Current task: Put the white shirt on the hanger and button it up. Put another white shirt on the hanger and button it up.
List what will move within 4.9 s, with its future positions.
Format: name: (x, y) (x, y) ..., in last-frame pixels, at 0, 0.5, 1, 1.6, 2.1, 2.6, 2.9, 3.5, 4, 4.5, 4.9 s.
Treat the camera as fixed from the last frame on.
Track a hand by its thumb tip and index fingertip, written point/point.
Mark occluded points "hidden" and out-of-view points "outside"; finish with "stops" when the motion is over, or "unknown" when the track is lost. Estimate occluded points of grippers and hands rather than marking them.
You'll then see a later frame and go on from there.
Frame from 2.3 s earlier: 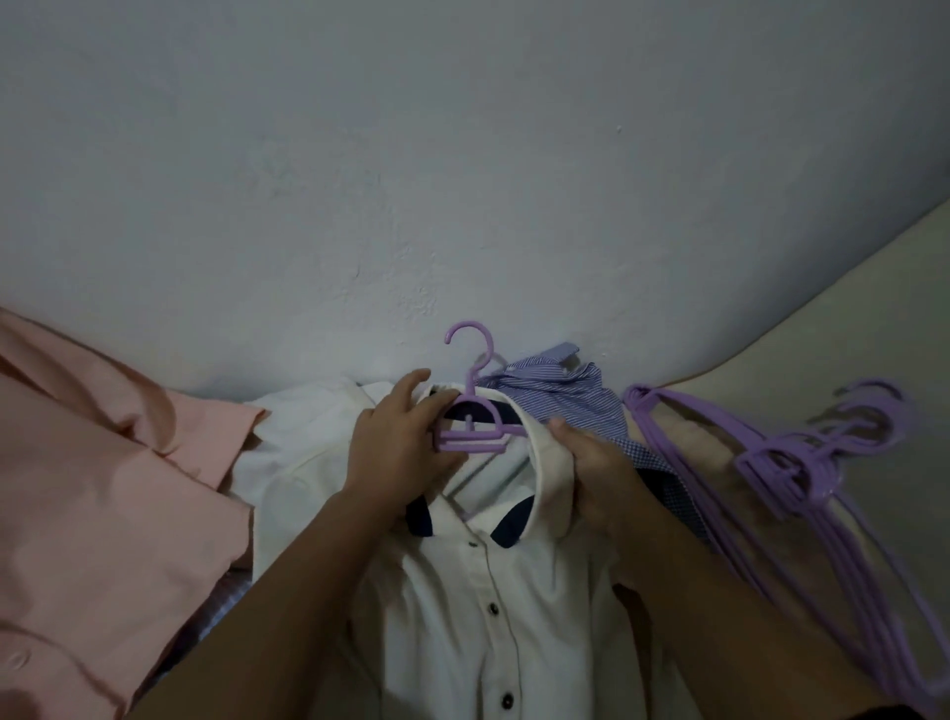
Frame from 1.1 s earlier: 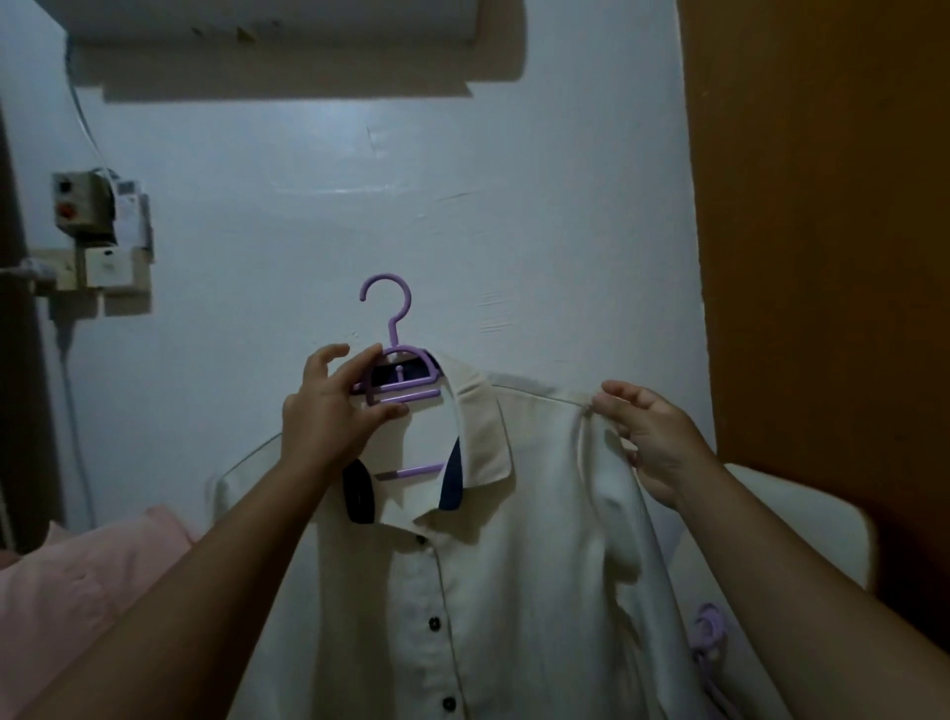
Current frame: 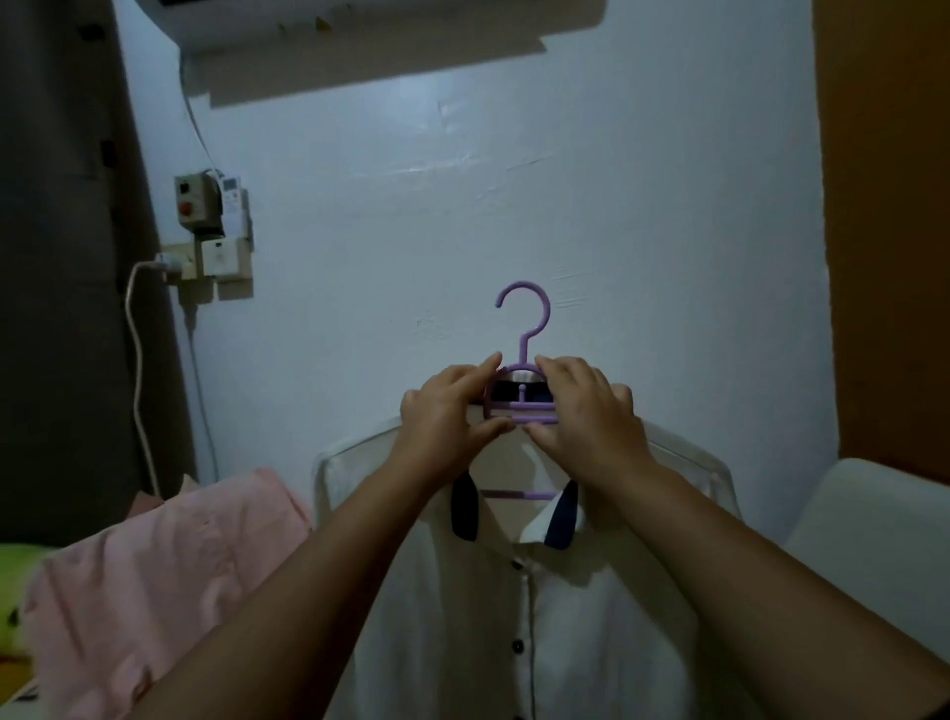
white shirt with navy trim: (522, 601) (470, 570) (311, 548) (164, 596) (195, 655) outside stops
purple plastic hanger: (522, 396) (460, 350) (319, 345) (83, 438) hidden hidden hidden hidden hidden hidden hidden
left hand: (513, 410)/(495, 341) (367, 476)/(343, 368) (198, 448)/(181, 363) (41, 507)/outside (160, 536)/(139, 507) (329, 595)/(312, 560) (430, 620)/(416, 582) (479, 665)/(473, 636) (519, 714)/(524, 684) (523, 712)/(529, 675) (501, 713)/(512, 713)
right hand: (516, 412)/(534, 349) (465, 373)/(475, 307) (322, 360)/(336, 305) (177, 475)/(214, 442) (196, 546)/(227, 506) (363, 596)/(385, 560) (466, 628)/(487, 601) (511, 666)/(503, 647) (548, 657)/(549, 636) (554, 654)/(556, 632) (554, 662)/(557, 636)

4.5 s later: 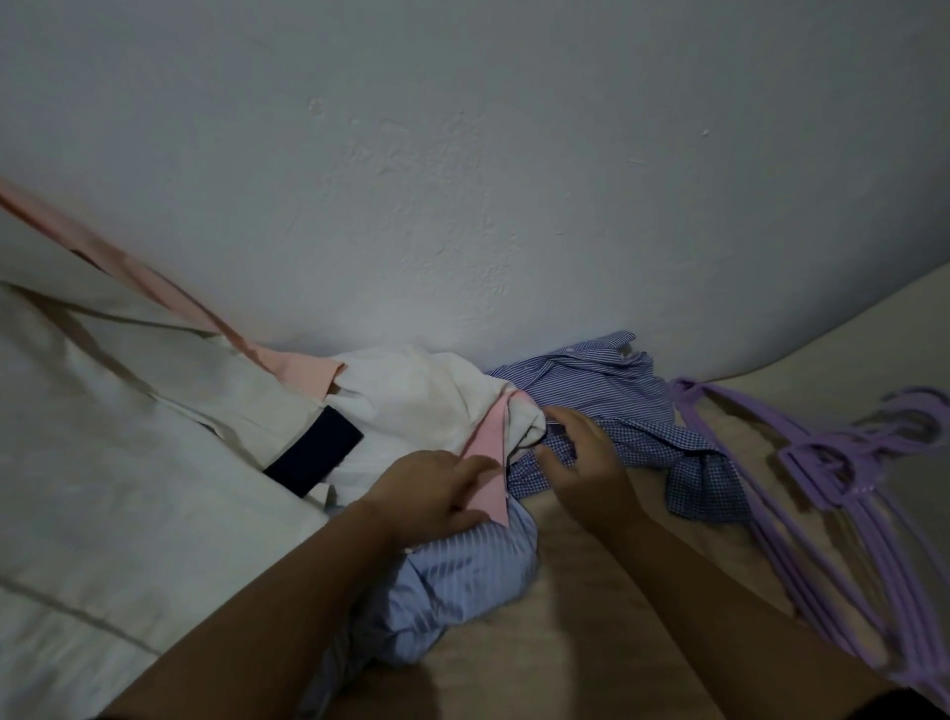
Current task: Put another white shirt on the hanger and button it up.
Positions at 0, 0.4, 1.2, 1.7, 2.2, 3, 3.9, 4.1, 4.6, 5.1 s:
white shirt with pink collar: (423, 413) (421, 415) (422, 400) hidden (363, 470) hidden (533, 529) (520, 553) (529, 602) (529, 618)
left hand: (488, 506)/(495, 457) (456, 509)/(471, 500) (474, 151)/outside unknown
right hand: (539, 446)/(541, 411) (537, 452)/(540, 415) (512, 396)/(532, 316) (718, 353)/(681, 324) outside/(947, 143) unknown

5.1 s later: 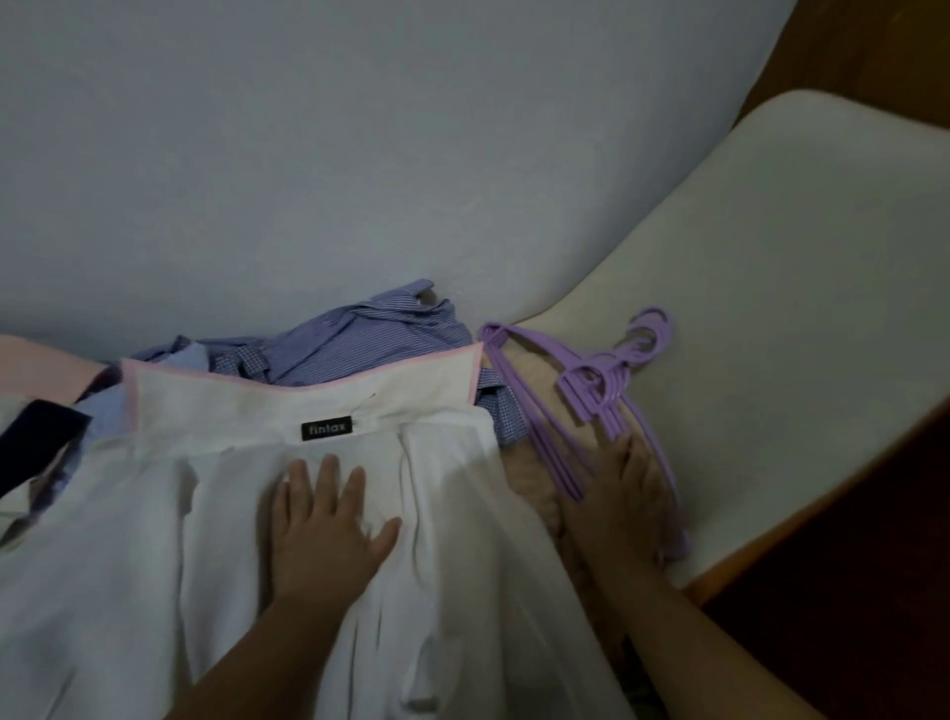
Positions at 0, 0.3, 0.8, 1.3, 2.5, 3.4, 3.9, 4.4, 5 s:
white shirt with pink collar: (371, 572) (371, 572) (371, 572) (344, 581) (347, 601) (363, 601) (372, 580) (338, 622) (330, 616)
purple plastic hanger: (597, 386) (597, 388) (490, 384) (412, 436) (317, 468) (315, 469) (292, 457) (310, 398) (310, 398)
left hand: (393, 528)/(354, 495) (391, 526)/(353, 495) (330, 494)/(292, 441) (177, 462)/(142, 430) (215, 553)/(208, 503) (253, 554)/(219, 476) (234, 550)/(203, 452) (291, 545)/(268, 514) (262, 515)/(265, 495)
right hand: (546, 516)/(617, 455) (549, 521)/(619, 463) (494, 515)/(552, 422) (464, 542)/(480, 434) (374, 545)/(399, 447) (475, 466)/(463, 455) (469, 394)/(453, 382) (355, 549)/(354, 542) (318, 529)/(315, 484)

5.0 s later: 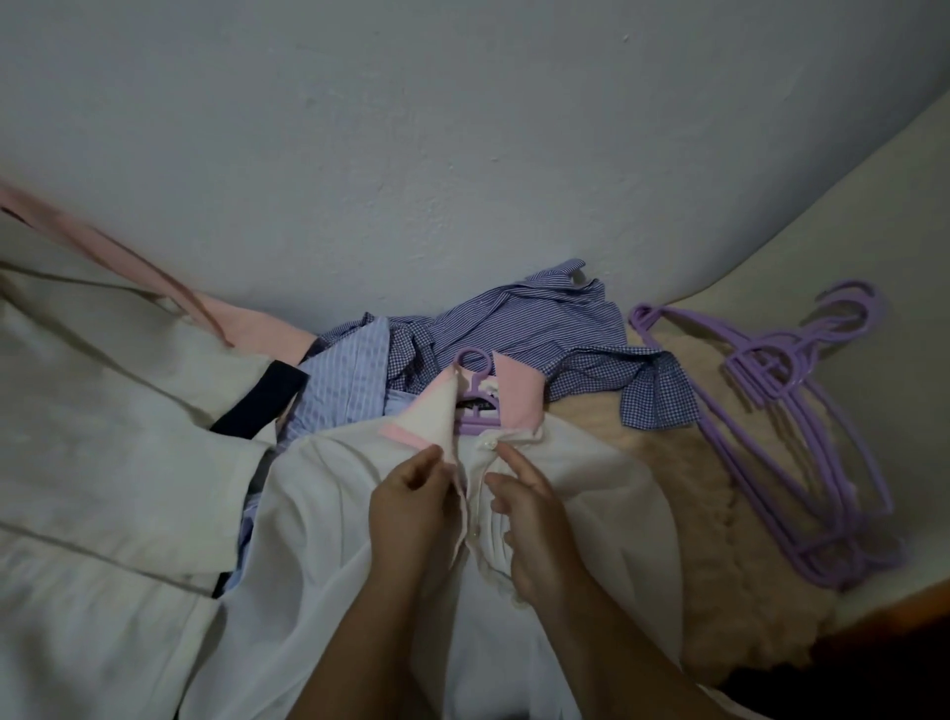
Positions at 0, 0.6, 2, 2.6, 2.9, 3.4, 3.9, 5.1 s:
white shirt with pink collar: (475, 572) (471, 560) (467, 574) (469, 596) (470, 611) (457, 616) (469, 628) (471, 629)
left hand: (445, 463)/(444, 447) (474, 456)/(476, 435) (479, 464)/(481, 444) (481, 562)/(458, 522) (462, 560)/(453, 531) (445, 555)/(438, 530) (468, 553)/(451, 529) (487, 584)/(468, 532)
right hand: (490, 482)/(486, 442) (480, 443)/(471, 449) (491, 452)/(477, 462) (516, 550)/(511, 537) (488, 558)/(483, 544) (470, 560)/(473, 548) (493, 562)/(483, 567) (490, 559)/(482, 545)

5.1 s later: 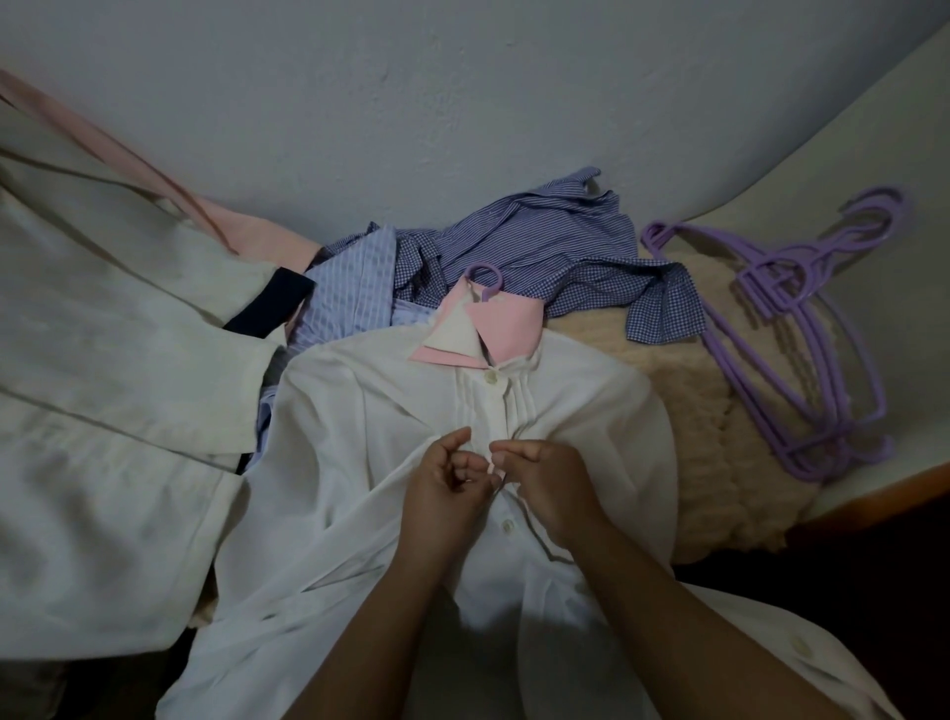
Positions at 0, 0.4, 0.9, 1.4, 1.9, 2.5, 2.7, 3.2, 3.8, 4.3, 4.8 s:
white shirt with pink collar: (475, 512) (477, 516) (480, 514) (476, 484) (473, 434) (482, 459) (483, 470) stops
left hand: (490, 474)/(473, 428) (495, 482)/(478, 435) (484, 470)/(477, 448) (469, 412)/(482, 412) (465, 350)/(468, 332) (463, 442)/(459, 419) (484, 468)/(472, 441) (487, 465)/(467, 440) (496, 473)/(479, 441) (501, 484)/(478, 440) (494, 457)/(503, 443)
right hand: (494, 453)/(486, 442) (498, 453)/(490, 449) (501, 469)/(493, 454) (509, 409)/(504, 382) (523, 363)/(516, 335) (513, 460)/(520, 432) (512, 472)/(518, 434) (495, 463)/(508, 446) (515, 463)/(502, 457) (506, 459)/(508, 455) (507, 442)/(515, 427)

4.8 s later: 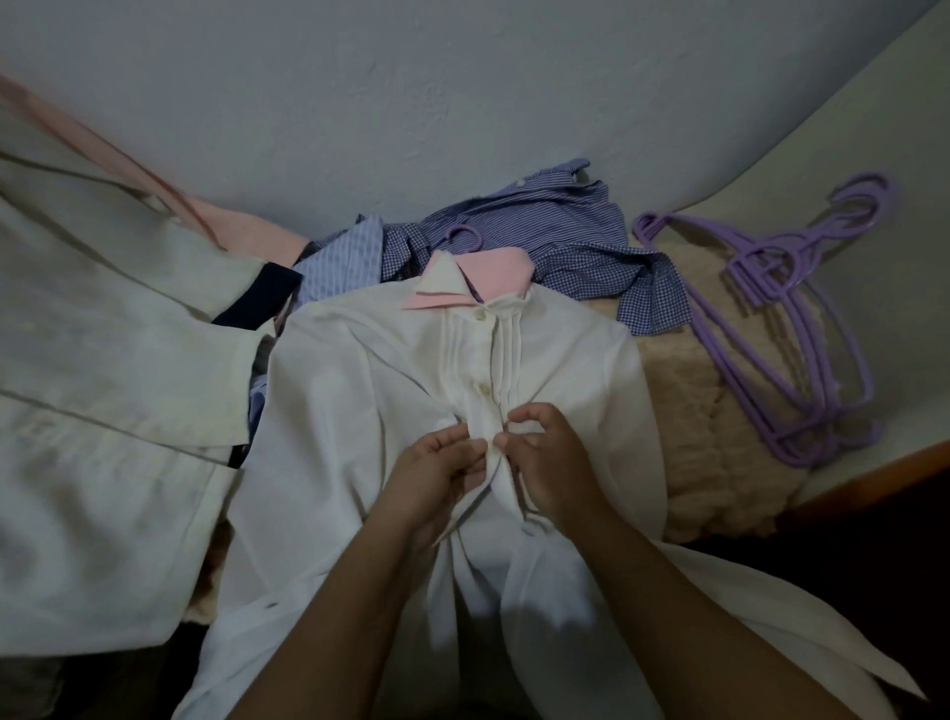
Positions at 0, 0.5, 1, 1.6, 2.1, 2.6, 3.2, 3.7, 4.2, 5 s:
white shirt with pink collar: (475, 460) (473, 450) (473, 468) (472, 484) (473, 489) (482, 500) (476, 495) (483, 503) (485, 500) (467, 456)
left hand: (486, 448)/(495, 435) (489, 379)/(474, 357) (475, 477)/(474, 435) (465, 487)/(449, 463) (469, 498)/(449, 470) (482, 523)/(460, 478) (500, 521)/(474, 482) (529, 534)/(494, 489) (510, 521)/(510, 507) (518, 461)/(473, 397)
right hand: (498, 433)/(506, 418) (522, 343)/(529, 337) (498, 471)/(526, 418) (507, 497)/(512, 460) (498, 490)/(514, 470) (515, 504)/(531, 494) (524, 506)/(516, 493) (532, 509)/(524, 519) (526, 501)/(522, 507) (548, 355)/(551, 348)

